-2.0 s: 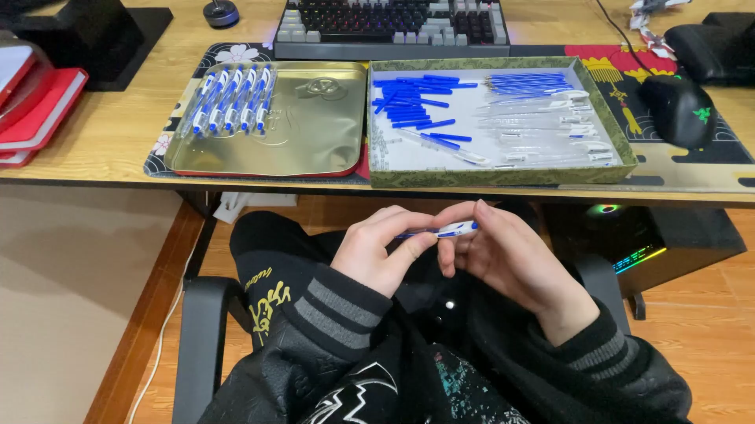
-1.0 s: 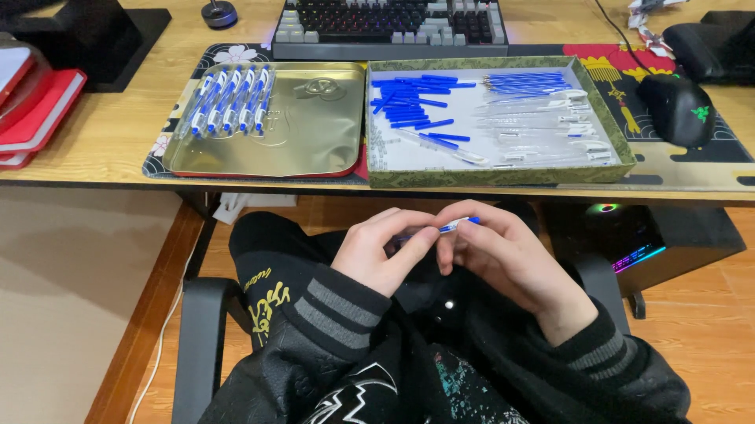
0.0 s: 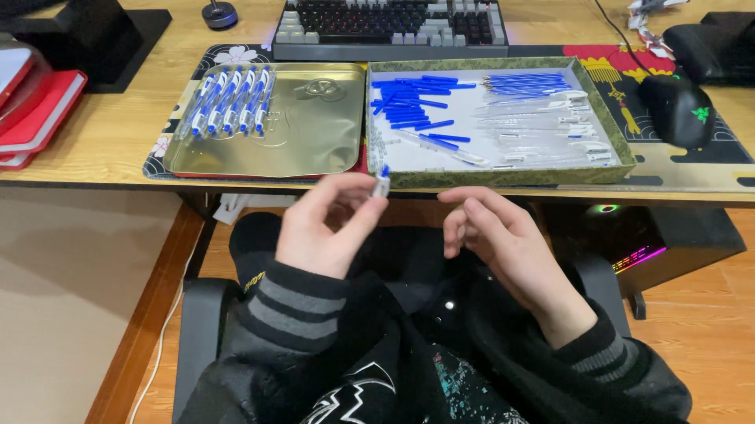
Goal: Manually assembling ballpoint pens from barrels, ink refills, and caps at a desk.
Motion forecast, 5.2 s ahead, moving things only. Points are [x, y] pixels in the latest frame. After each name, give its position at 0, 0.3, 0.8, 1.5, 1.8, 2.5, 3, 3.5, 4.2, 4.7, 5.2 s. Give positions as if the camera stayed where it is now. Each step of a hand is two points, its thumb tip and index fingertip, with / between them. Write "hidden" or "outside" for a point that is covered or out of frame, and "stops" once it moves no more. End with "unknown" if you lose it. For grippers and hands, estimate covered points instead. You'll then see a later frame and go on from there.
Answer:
blue and white ballpoint pen: [381, 188] [321, 182] [291, 170] [285, 109] [289, 117] [271, 91] [272, 88] [268, 104] stops
left hand: [385, 202]/[377, 181] [331, 170]/[305, 153] [310, 157]/[279, 132] [272, 118]/[266, 102] [271, 136]/[277, 125] [283, 119]/[275, 128] [287, 121]/[273, 119] [385, 200]/[395, 189] [392, 212]/[402, 204] [394, 217]/[405, 208] [400, 221]/[411, 215]
right hand: [474, 201]/[442, 196] [466, 205]/[437, 205] [458, 212]/[430, 217] [450, 219]/[425, 228] [449, 221]/[424, 230] [447, 224]/[425, 231] [466, 202]/[444, 206] [524, 146]/[526, 134] [522, 146]/[520, 144] [524, 119]/[522, 102] [533, 119]/[527, 113]

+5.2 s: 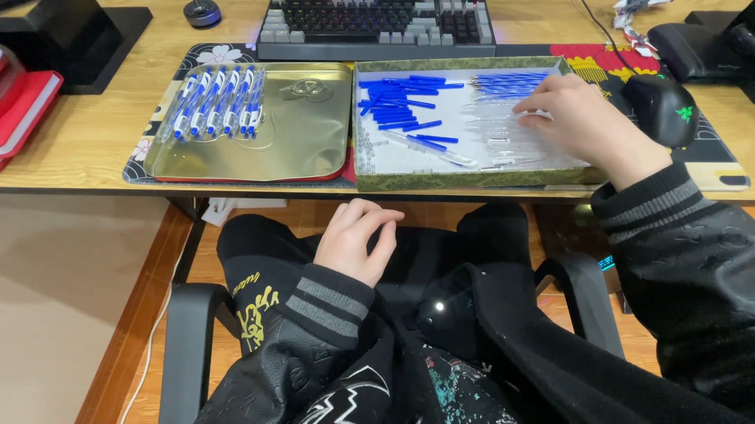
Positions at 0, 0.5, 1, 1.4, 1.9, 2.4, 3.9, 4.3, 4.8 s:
clear pen barrel with white clip: [514, 114] [512, 113] [515, 90] [426, 189] [408, 183] [386, 213] [373, 220] [375, 222] [378, 225]
left hand: [390, 223]/[401, 216] [387, 222]/[402, 213] [387, 222]/[406, 211] [403, 221]/[407, 195] [395, 214]/[394, 185] [363, 198]/[377, 190] [355, 194]/[372, 197] [356, 196]/[373, 199] [362, 198]/[376, 203]
right hand: [523, 118]/[516, 112] [523, 117]/[517, 114] [514, 95]/[514, 88] [438, 185]/[433, 174] [417, 153]/[413, 152] [618, 61]/[612, 59] [394, 168]/[391, 163] [387, 175]/[387, 173] [394, 174]/[404, 171]

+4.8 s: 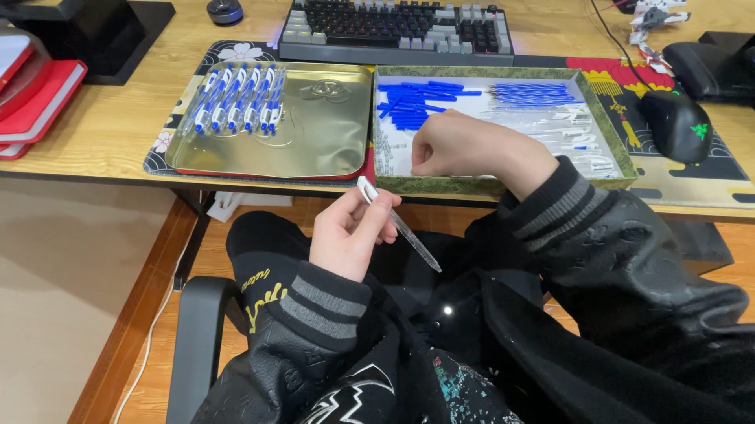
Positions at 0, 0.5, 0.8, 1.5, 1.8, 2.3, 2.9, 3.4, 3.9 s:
clear pen barrel with white clip: [399, 224] [397, 227] [398, 229] [386, 225] [376, 220] [371, 225] [379, 204] [371, 217] [373, 209]
small metal spring: hidden hidden hidden [408, 141] [408, 141] [401, 147] [406, 143] [402, 135] [392, 189]
left hand: [385, 197]/[397, 202] [386, 198]/[396, 205] [388, 198]/[398, 207] [374, 192]/[390, 203] [364, 189]/[382, 194] [371, 189]/[388, 194] [389, 203]/[392, 177] [389, 202]/[394, 197] [377, 194]/[392, 190]
right hand: [412, 175]/[422, 173] [406, 159]/[420, 160] [411, 155]/[418, 152] [415, 149]/[407, 139] [411, 148]/[406, 141] [408, 149]/[403, 153] [410, 143]/[405, 152] [411, 136]/[403, 134] [398, 186]/[385, 183]

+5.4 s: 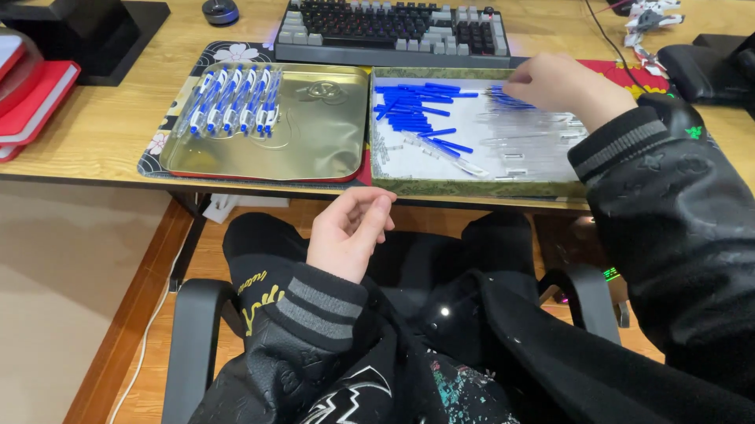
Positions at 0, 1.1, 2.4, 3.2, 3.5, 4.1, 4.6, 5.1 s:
clear pen barrel with white clip: hidden [371, 221] [379, 226] [384, 229] [386, 230] [387, 228] [382, 232] [384, 218]
blue ink refill: [510, 99] [475, 95] hidden hidden hidden hidden hidden hidden
blue pen plunger cap: hidden hidden hidden [422, 124] [422, 90] [433, 204] [430, 193] [414, 187]
left hand: [385, 201]/[395, 200] [391, 208]/[398, 205] [404, 216]/[403, 218] [408, 221]/[408, 225] [410, 221]/[410, 225] [411, 219]/[410, 211] [411, 216]/[415, 208] [399, 208]/[403, 200]
right hand: [502, 88]/[508, 87] [482, 93]/[487, 104] [395, 106]/[402, 130] [430, 123]/[432, 131] [428, 102]/[426, 92] [419, 207]/[398, 201] [418, 205]/[413, 207] [423, 194]/[405, 182]

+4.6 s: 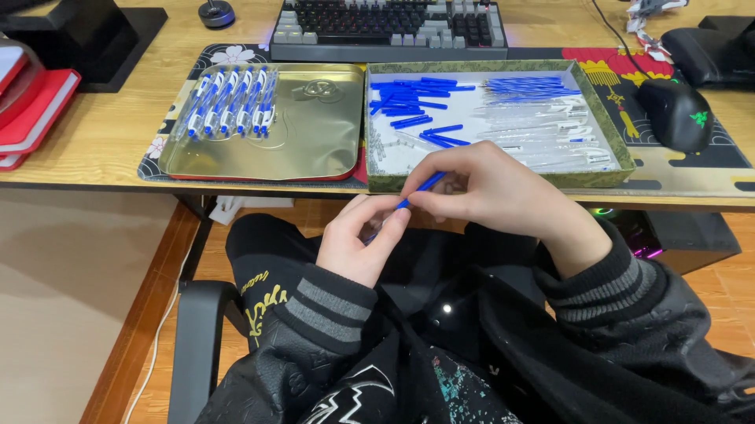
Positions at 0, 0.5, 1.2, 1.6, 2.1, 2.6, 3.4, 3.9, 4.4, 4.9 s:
clear pen barrel with white clip: [376, 230] [377, 214] [385, 211] [390, 208] [411, 216] [408, 212] [426, 214] [347, 135] [327, 98] [318, 93]
blue pen plunger cap: [421, 190] [406, 183] [398, 192] [396, 201] [439, 211] [437, 206] hidden hidden hidden hidden
left hand: [404, 213]/[409, 205] [393, 205]/[397, 198] [393, 203]/[399, 196] [394, 205]/[399, 203] [405, 218]/[410, 208] [405, 222]/[408, 201] [415, 223]/[423, 202] [333, 130]/[334, 113] [314, 116]/[312, 112] [320, 113]/[314, 113]
right hand: [409, 201]/[405, 204] [414, 190]/[396, 179] [404, 195]/[396, 187] [406, 205]/[391, 202] [443, 199]/[419, 203] [439, 190]/[413, 207] [455, 189]/[424, 209] [464, 174]/[422, 171] [446, 191]/[419, 173] [450, 196]/[422, 193]

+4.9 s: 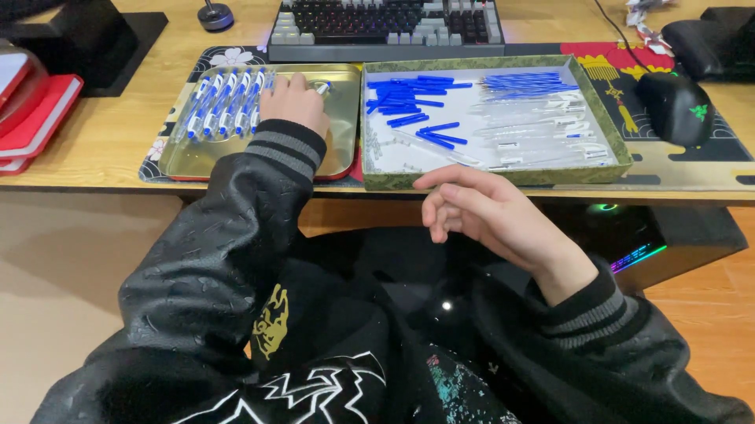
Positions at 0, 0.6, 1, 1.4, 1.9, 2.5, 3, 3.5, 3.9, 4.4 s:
clear pen barrel with white clip: [309, 91] [282, 82] [275, 79] [276, 80] [262, 97] stops
clear pen barrel with white clip: hidden hidden hidden [520, 145] [518, 144] [410, 155] [372, 167] [389, 175] [393, 179] [350, 196]
left hand: [317, 111]/[311, 111] [302, 100]/[284, 102] [304, 97]/[279, 92] [306, 99]/[280, 87] [338, 101]/[319, 78] [394, 178]/[407, 155] [353, 186]/[361, 161] [368, 195]/[380, 169] [375, 197]/[384, 172] [302, 168]/[324, 194]
right hand: [444, 192]/[416, 189] [510, 113]/[488, 116] [525, 143]/[530, 131] [526, 155]/[531, 149] [523, 142]/[527, 144] [435, 126]/[430, 127] [402, 165]/[400, 156] [410, 172]/[408, 170] [422, 169]/[419, 168] [423, 164]/[425, 161]

